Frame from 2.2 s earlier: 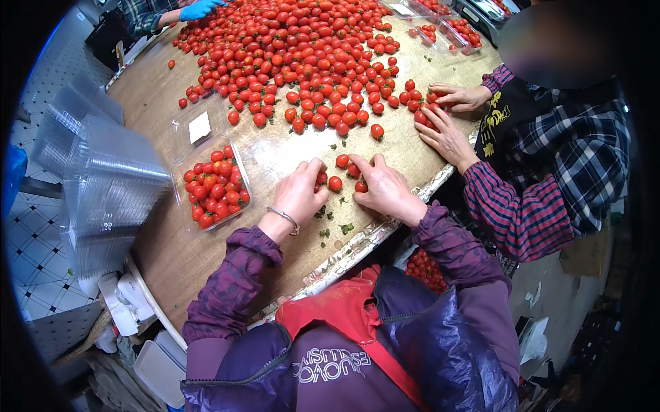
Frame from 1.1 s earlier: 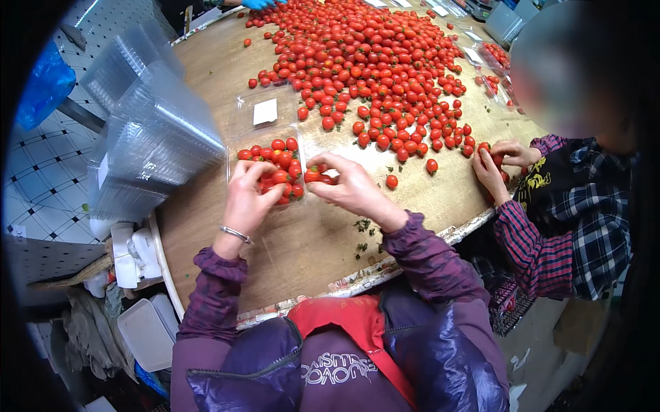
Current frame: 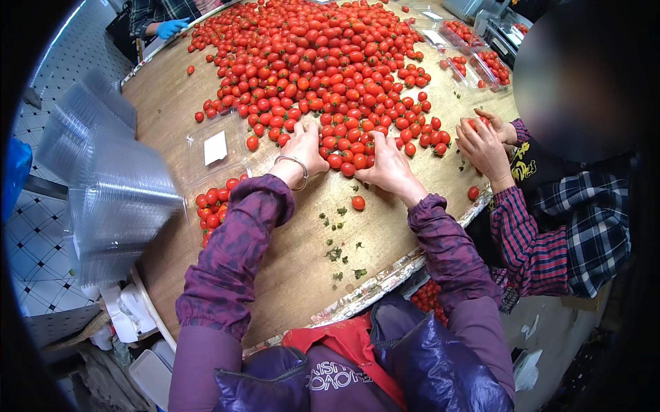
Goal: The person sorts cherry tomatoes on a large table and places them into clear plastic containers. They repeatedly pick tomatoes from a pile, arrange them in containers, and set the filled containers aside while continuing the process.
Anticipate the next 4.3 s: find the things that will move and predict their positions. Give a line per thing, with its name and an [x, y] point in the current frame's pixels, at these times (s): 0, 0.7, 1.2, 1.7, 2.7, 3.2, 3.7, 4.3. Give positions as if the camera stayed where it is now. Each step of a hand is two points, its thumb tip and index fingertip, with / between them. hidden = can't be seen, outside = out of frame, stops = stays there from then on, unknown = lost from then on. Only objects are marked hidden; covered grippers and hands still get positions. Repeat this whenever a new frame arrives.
clear plastic clamshell container of tomatoes: [220, 204] [220, 204] [220, 204] [226, 220] [231, 215] [234, 212] [226, 217] [227, 212]
handful of cherry tomatoes: [346, 152] [342, 176] [314, 180] [215, 199] hidden hidden hidden hidden
few cherry tomatoes: hidden hidden hidden hidden [330, 129] [292, 189] [248, 215] [244, 224]
left hand: [324, 167]/[313, 129] [336, 178]/[331, 154] [317, 185]/[311, 158] [205, 216]/[193, 199] [218, 208]/[210, 196] [220, 200]/[216, 191] [213, 227]/[208, 220] [232, 234]/[225, 222]
right hand: [360, 172]/[373, 132] [348, 176]/[348, 158] [319, 174]/[311, 164] [240, 196]/[237, 174] [328, 142]/[327, 133] [277, 177]/[272, 175] [241, 219]/[241, 213] [230, 224]/[228, 221]

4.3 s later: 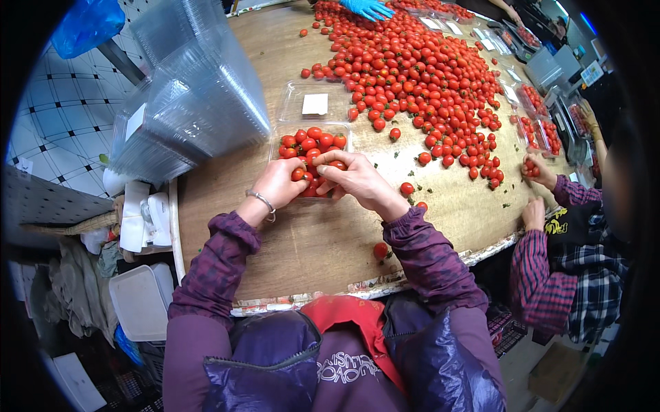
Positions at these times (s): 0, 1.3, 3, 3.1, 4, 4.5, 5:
few cherry tomatoes: [332, 172] [331, 187] hidden hidden hidden hidden hidden
left hand: [306, 180]/[302, 168] [309, 147]/[309, 138] [401, 192]/[403, 178] [401, 191]/[402, 178] [416, 165]/[417, 127] [418, 166]/[417, 134] [426, 163]/[417, 139]
right hand: [322, 166]/[316, 164] [328, 160]/[314, 161] [421, 210]/[423, 202] [420, 208]/[422, 201] [433, 157]/[439, 134] [432, 157]/[433, 140] [427, 149]/[426, 141]

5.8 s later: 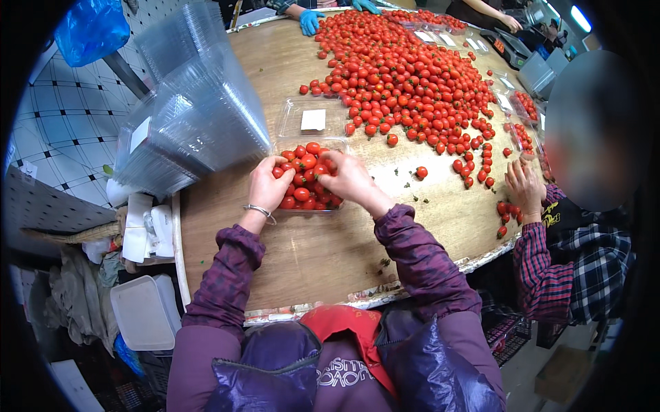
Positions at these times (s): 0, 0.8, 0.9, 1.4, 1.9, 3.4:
left hand: [292, 171]/[283, 162] [308, 183]/[295, 160] [308, 184]/[294, 161] [308, 183]/[298, 164] [309, 181]/[299, 163] [316, 179]/[318, 160]
right hand: [322, 176]/[325, 155] [346, 130]/[346, 111] [344, 132]/[345, 110] [370, 125]/[376, 116] [376, 135]/[382, 126] [415, 164]/[419, 158]

